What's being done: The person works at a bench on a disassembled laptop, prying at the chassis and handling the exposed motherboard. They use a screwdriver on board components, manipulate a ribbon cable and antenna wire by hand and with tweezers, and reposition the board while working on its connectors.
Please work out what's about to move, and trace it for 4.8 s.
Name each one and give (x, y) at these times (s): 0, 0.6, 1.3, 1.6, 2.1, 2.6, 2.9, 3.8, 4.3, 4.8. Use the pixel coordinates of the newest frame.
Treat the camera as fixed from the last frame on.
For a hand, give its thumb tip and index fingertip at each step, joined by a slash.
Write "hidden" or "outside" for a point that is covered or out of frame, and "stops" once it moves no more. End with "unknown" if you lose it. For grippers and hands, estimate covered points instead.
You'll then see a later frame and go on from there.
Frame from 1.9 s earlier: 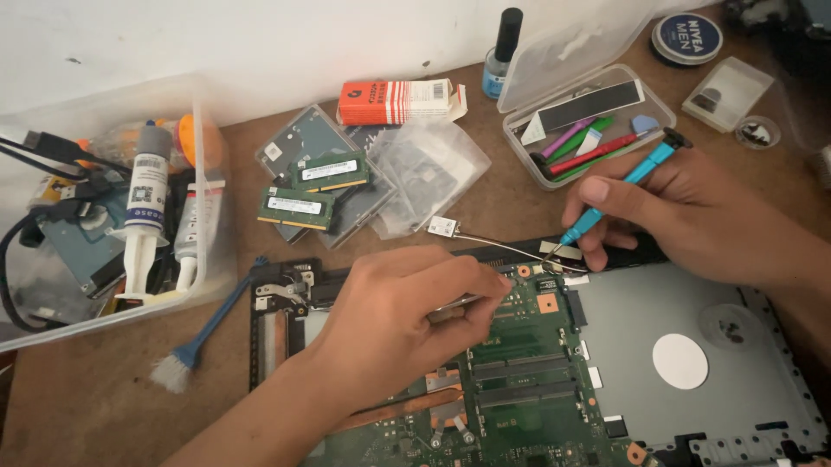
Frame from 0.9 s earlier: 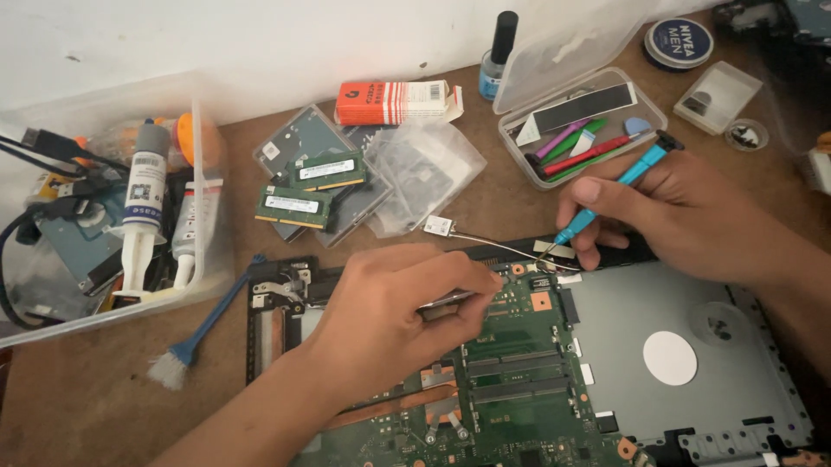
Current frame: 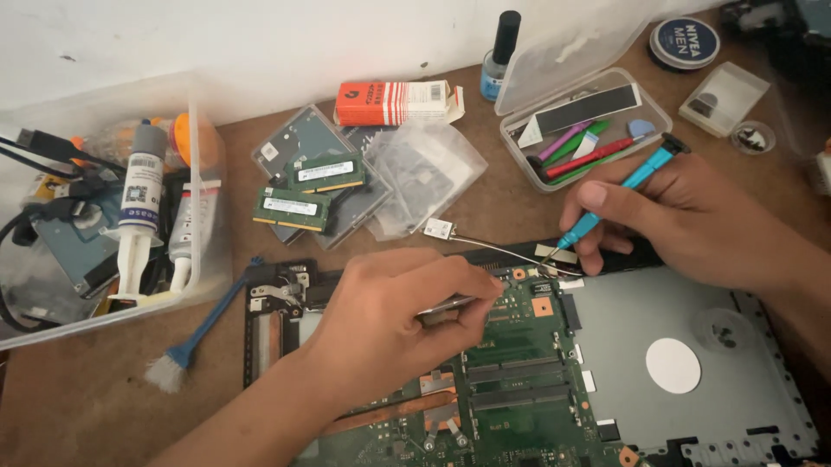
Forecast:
blue precision screwdriver: (614, 196) (615, 195) (618, 196) (618, 197) (617, 197) (617, 196) (622, 194) (643, 190) (642, 185) (631, 194)
metal tweezers: (445, 307) (450, 315) (450, 320) (450, 318) (452, 317) (454, 317) (455, 317) (459, 324) (448, 307) (453, 305)
left hand: (483, 294)/(487, 296) (488, 295)/(489, 305) (481, 298)/(492, 303) (483, 296)/(490, 302) (481, 294)/(491, 302) (486, 298)/(495, 297) (490, 298)/(497, 301) (502, 308)/(510, 302) (487, 290)/(497, 286) (488, 288)/(491, 291)
right hand: (583, 191)/(570, 236) (580, 193)/(569, 238) (579, 192)/(570, 238) (579, 192)/(569, 240) (577, 195)/(567, 241) (580, 190)/(571, 241) (584, 187)/(575, 239) (607, 171)/(593, 225) (610, 162)/(597, 217) (596, 177)/(587, 228)

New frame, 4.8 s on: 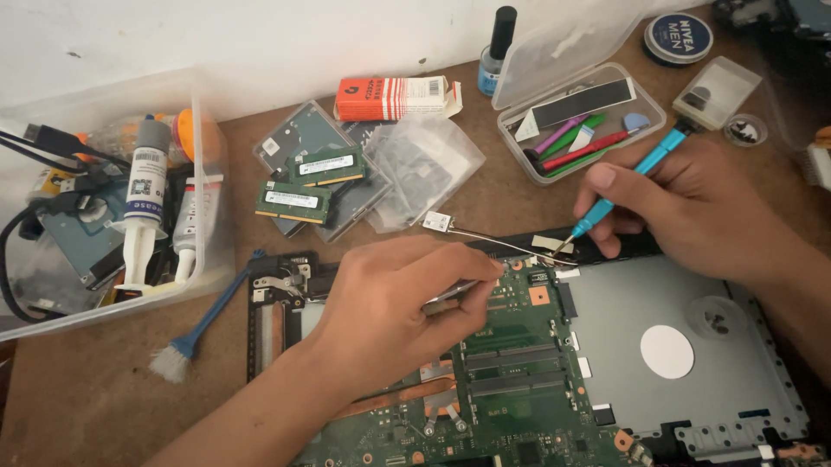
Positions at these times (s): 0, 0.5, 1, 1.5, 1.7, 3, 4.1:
blue precision screwdriver: (625, 185) (617, 195) (617, 205) (623, 207) (623, 207) (627, 216) (626, 214)
metal tweezers: (451, 293) (451, 301) (450, 298) (454, 302) (454, 288) (470, 247) (470, 234)
antenna wire with white tab: (490, 239) (490, 239) (490, 239) (490, 239) (490, 239) (531, 225) (526, 216)
left hand: (485, 277)/(488, 280) (491, 286)/(497, 285) (488, 286)/(492, 284) (490, 292)/(497, 295) (491, 279)/(500, 275) (499, 250)/(515, 238) (501, 235)/(513, 231)
right hand: (590, 169)/(582, 220) (580, 184)/(578, 233) (578, 201)/(582, 248) (581, 204)/(590, 249) (581, 202)/(587, 248) (585, 211)/(588, 254) (588, 201)/(590, 255)

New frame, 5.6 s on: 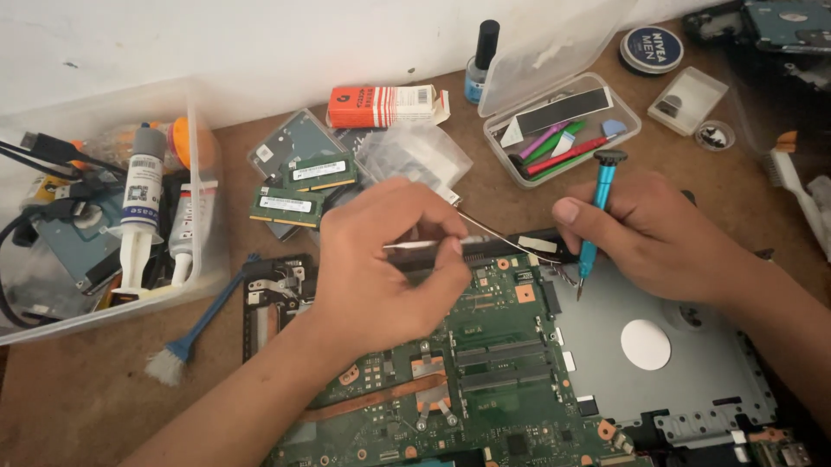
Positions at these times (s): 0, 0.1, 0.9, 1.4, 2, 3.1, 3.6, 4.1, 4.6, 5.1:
blue precision screwdriver: (596, 221) (595, 222) (603, 215) (615, 197) (610, 196) (634, 262) (665, 273) (660, 273) (661, 273) (663, 261)
metal tweezers: (426, 244) (428, 250) (442, 257) (445, 254) (455, 253) (454, 253) (448, 257) (447, 253) (454, 252) (449, 257)
left hand: (449, 244)/(460, 243) (453, 251)/(465, 252) (466, 255)/(474, 265) (468, 257)/(477, 262) (475, 261)/(483, 256) (475, 258)/(483, 252) (471, 259)/(479, 256) (467, 257)/(481, 254) (475, 254)/(486, 251) (471, 261)/(482, 258)
right hand: (561, 204)/(576, 258) (560, 205)/(576, 259) (565, 199)/(579, 255) (579, 174)/(579, 232) (573, 181)/(571, 230) (581, 266)/(560, 276) (613, 268)/(578, 280) (609, 270)/(576, 278) (608, 270)/(576, 281) (619, 250)/(591, 269)

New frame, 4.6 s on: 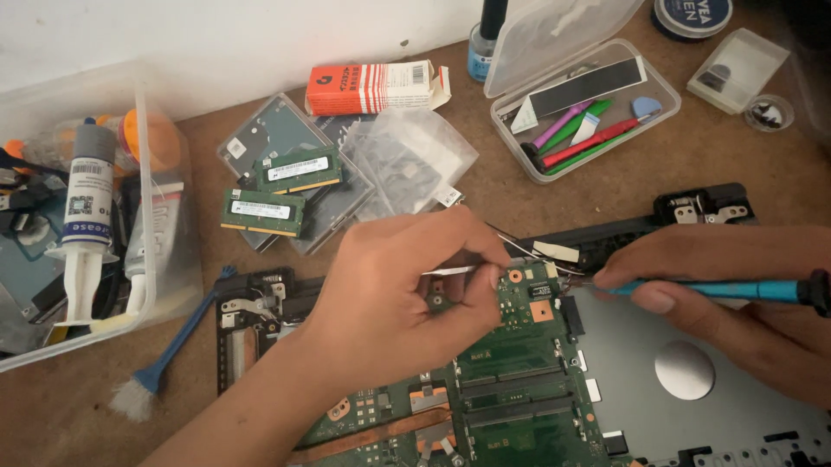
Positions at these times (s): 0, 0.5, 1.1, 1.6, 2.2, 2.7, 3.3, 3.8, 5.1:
metal tweezers: (457, 270) (451, 277) (456, 275) (454, 268) (454, 267) (450, 262) (450, 261) stops
left hand: (482, 271)/(496, 270) (477, 280)/(491, 280) (482, 278)/(492, 278) (480, 279)/(493, 274) (476, 274)/(492, 273) (473, 267)/(489, 269) stops
right hand: (644, 284)/(601, 293) (656, 259)/(619, 278) (640, 282)/(605, 280) (641, 288)/(602, 271) (640, 288)/(602, 268) (641, 295)/(598, 274) (644, 290)/(600, 273) (649, 296)/(601, 273) (662, 297)/(602, 281)

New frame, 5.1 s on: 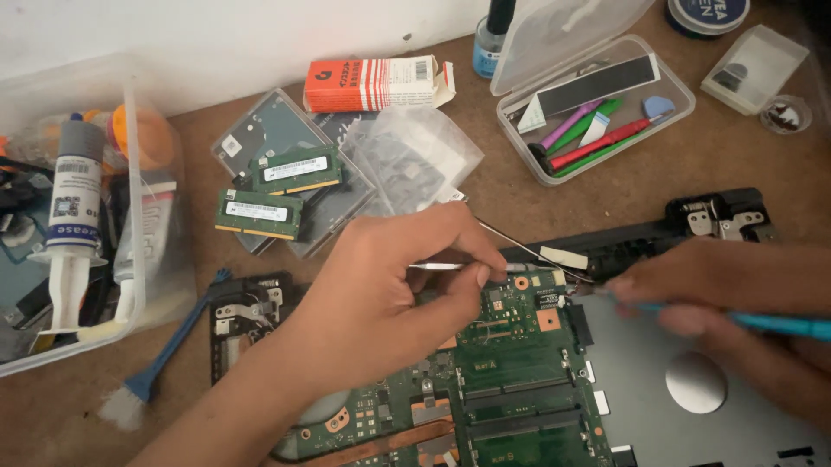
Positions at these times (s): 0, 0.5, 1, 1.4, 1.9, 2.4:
blue precision screwdriver: (727, 318) (719, 329) (718, 332) (714, 334) stops
right hand: (676, 310)/(612, 290) (670, 322)/(607, 294) (665, 328)/(601, 294) (667, 330)/(600, 288) (660, 342)/(598, 294) (668, 327)/(597, 294)

